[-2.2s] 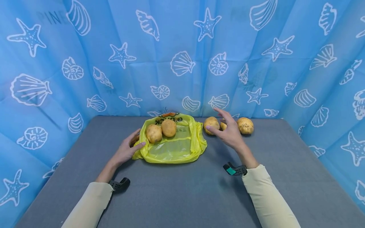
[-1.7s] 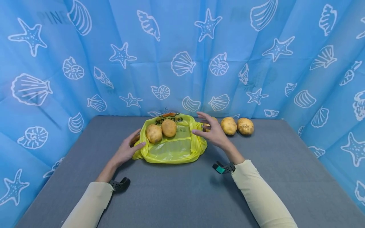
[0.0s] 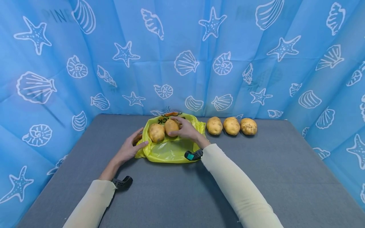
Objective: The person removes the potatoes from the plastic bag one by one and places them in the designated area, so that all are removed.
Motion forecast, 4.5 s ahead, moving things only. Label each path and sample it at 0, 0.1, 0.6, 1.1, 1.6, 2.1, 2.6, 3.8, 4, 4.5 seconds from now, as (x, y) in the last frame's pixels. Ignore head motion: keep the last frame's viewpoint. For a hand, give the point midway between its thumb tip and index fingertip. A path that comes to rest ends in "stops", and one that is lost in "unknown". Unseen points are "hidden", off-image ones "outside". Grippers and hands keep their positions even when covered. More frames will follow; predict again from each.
smooth yellow-brown potato: (172, 128) (172, 127) (177, 124) (192, 124) (215, 123) (238, 115) (256, 116) (269, 129) stops
right hand: (173, 125) (174, 125) (178, 123) (194, 124) (218, 121) (242, 113) (261, 113) (274, 126) stops

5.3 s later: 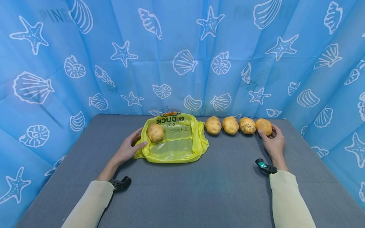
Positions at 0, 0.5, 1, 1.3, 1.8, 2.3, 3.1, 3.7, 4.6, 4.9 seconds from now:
right hand: (272, 127) (272, 127) (272, 126) (273, 126) (273, 127) (272, 127) (273, 125) (264, 118) (207, 122) (190, 124)

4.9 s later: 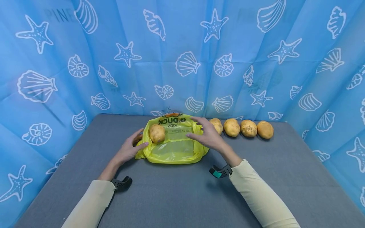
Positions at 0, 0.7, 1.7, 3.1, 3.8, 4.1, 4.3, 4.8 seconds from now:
pale speckled yellow potato: (157, 134) (157, 134) (158, 133) (206, 125) (232, 124) (244, 121) (253, 119) (276, 121)
right hand: (192, 126) (168, 130) (158, 130) (209, 123) (235, 121) (247, 117) (257, 116) (282, 118)

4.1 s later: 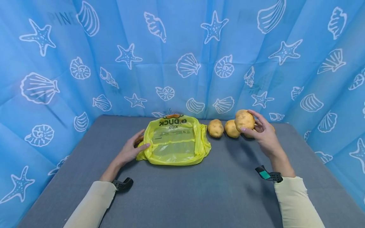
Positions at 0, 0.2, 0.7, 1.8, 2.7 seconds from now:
pale speckled yellow potato: (245, 122) (254, 120) (277, 122) (285, 137) (282, 132)
right hand: (248, 118) (258, 117) (283, 119) (296, 136) (293, 130)

